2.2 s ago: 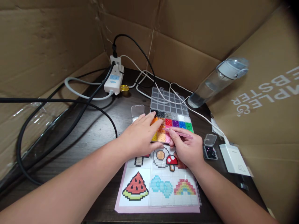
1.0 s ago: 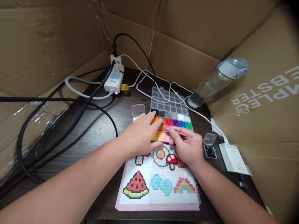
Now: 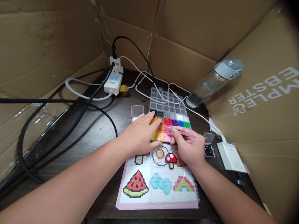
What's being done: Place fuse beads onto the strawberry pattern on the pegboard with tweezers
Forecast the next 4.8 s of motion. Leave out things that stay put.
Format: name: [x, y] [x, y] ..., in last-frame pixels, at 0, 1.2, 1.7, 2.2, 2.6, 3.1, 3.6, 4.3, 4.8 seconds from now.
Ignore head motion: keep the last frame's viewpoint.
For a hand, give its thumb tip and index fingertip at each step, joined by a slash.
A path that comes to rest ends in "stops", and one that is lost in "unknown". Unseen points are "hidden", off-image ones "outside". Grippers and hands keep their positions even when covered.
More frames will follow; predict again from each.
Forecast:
pink tweezers: [182, 132] hidden [201, 178] [200, 177] [199, 177] [199, 177] [200, 176] [199, 172] [211, 164]

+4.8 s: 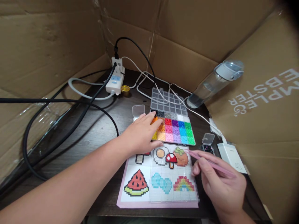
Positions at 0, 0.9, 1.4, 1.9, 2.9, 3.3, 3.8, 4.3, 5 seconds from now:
pink tweezers: [211, 164] [180, 133] [179, 133] [179, 133] [179, 133] [180, 133] [183, 133] [194, 139] [209, 177]
right hand: [199, 160]/[196, 152] [172, 130]/[169, 129] [169, 130]/[168, 129] [170, 130]/[168, 130] [170, 130]/[169, 130] [171, 129]/[169, 130] [174, 129]/[172, 130] [183, 134]/[180, 131] [196, 174]/[192, 170]

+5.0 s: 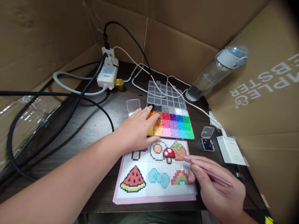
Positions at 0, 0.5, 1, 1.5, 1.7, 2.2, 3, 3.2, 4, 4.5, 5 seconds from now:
pink tweezers: [207, 172] [198, 172] [196, 172] [196, 172] [196, 172] [196, 172] [205, 163] [199, 138] [178, 127] stops
right hand: [194, 169]/[190, 165] [188, 168]/[182, 166] [186, 168]/[181, 167] [186, 168]/[180, 169] [186, 169]/[180, 168] [186, 168]/[180, 168] [193, 159]/[189, 154] [187, 135]/[183, 130] [169, 124]/[166, 123] stops

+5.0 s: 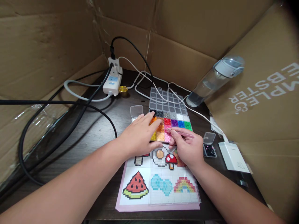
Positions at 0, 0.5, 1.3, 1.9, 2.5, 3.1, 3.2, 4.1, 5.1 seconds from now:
pink tweezers: [179, 133] [181, 133] [204, 163] [201, 176] [199, 176] [199, 176] [199, 176] [208, 158] [180, 133]
right hand: [171, 129]/[169, 130] [172, 129]/[170, 130] [191, 158]/[185, 154] [191, 174]/[186, 172] [190, 174]/[185, 172] [189, 173]/[184, 173] [189, 173]/[185, 173] [194, 155]/[191, 149] [170, 129]/[168, 131]

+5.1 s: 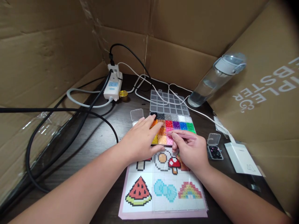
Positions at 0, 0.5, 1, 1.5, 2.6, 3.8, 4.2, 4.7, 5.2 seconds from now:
pink tweezers: [182, 136] [182, 135] [182, 135] [182, 135] [183, 135] [185, 136] [186, 136] [187, 135] [188, 136]
left hand: [163, 148]/[162, 123] [164, 148]/[162, 123] [164, 148]/[162, 123] [163, 148]/[162, 124] [164, 149]/[163, 124] [165, 150]/[166, 125] [166, 151]/[168, 125] [166, 149]/[166, 124] [165, 148]/[163, 124]
right hand: [171, 132]/[169, 134] [171, 132]/[169, 134] [171, 132]/[169, 134] [172, 131]/[170, 133] [172, 132]/[171, 133] [174, 133]/[172, 134] [175, 132]/[174, 135] [176, 130]/[175, 134] [178, 131]/[177, 135]

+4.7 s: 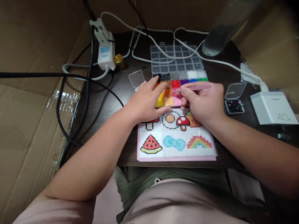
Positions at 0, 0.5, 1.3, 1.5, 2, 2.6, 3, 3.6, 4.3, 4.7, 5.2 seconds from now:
pink tweezers: [192, 88] [193, 89] [189, 89] [188, 89] [186, 90] [185, 90] [185, 90] [201, 91] [214, 128] [212, 129] [211, 128]
right hand: [178, 86]/[178, 91] [180, 85]/[180, 92] [176, 86]/[175, 90] [175, 87]/[175, 90] [172, 87]/[172, 90] [172, 88]/[171, 90] [173, 87]/[172, 90] [186, 88]/[183, 89] [199, 125]/[193, 125] [197, 126]/[191, 125] [197, 127]/[191, 126]

